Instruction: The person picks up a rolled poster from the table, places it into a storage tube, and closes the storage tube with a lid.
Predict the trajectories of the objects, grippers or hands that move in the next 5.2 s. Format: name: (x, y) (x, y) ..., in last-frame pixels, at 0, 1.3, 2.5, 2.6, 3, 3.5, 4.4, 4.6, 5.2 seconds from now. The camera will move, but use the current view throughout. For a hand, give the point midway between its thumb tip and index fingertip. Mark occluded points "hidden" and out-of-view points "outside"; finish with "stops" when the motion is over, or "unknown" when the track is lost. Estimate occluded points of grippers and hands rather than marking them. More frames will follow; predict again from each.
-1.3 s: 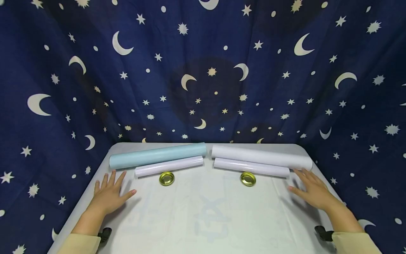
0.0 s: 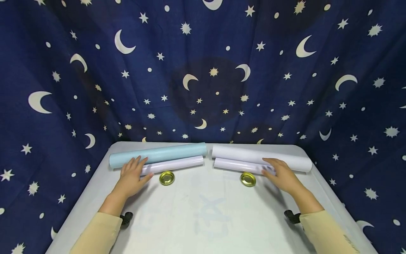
left hand: (155, 166) (167, 152) (169, 149) (170, 149) (170, 151) stops
right hand: (270, 165) (257, 162) (254, 164) (254, 164) (256, 165) stops

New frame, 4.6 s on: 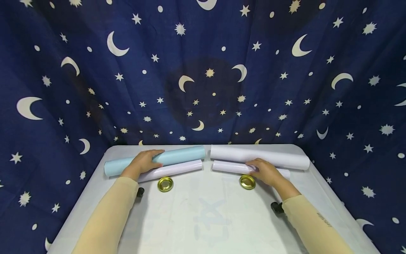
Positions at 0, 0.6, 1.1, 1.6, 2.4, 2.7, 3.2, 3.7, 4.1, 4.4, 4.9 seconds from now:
light blue storage tube: (157, 159) (154, 159) (152, 160) (152, 167) (153, 174) (155, 176) (159, 179) (160, 180) (161, 181) (164, 181) (165, 181)
rolled white poster: (251, 169) (252, 167) (253, 164) (253, 163) (250, 164) (248, 165) (244, 168) (240, 169) (234, 171) (232, 172) (230, 173)
left hand: (169, 158) (168, 156) (164, 159) (163, 165) (163, 173) (166, 175) (170, 178) (171, 178) (173, 179) (176, 180) (178, 181)
right hand: (255, 169) (256, 167) (258, 164) (259, 162) (254, 164) (253, 166) (248, 168) (244, 170) (239, 171) (236, 173) (234, 174)

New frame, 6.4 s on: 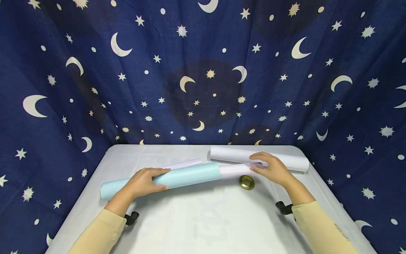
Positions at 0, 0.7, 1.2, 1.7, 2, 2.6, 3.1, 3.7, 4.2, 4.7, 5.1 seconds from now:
right hand: (257, 164) (263, 167) (260, 169) (256, 169) (253, 169) (248, 168) (243, 168) (241, 168) (239, 170) (237, 169) (235, 169)

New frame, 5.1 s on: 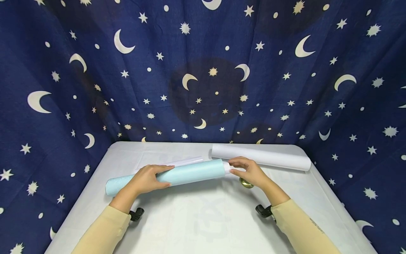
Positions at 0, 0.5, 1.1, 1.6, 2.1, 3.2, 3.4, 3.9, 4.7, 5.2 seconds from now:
right hand: (236, 167) (233, 168) (231, 169) (232, 169) (242, 167) (254, 171) (255, 173) (254, 179) (252, 182) (253, 182)

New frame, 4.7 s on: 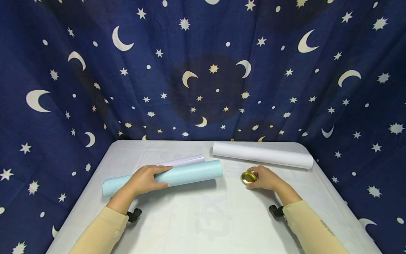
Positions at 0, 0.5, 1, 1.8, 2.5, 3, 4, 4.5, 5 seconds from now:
gold round lid: (249, 177) (249, 176) (251, 173) (248, 168) (244, 165) (239, 166) (228, 168) stops
right hand: (253, 180) (254, 180) (254, 176) (253, 171) (250, 167) (245, 167) (235, 170) stops

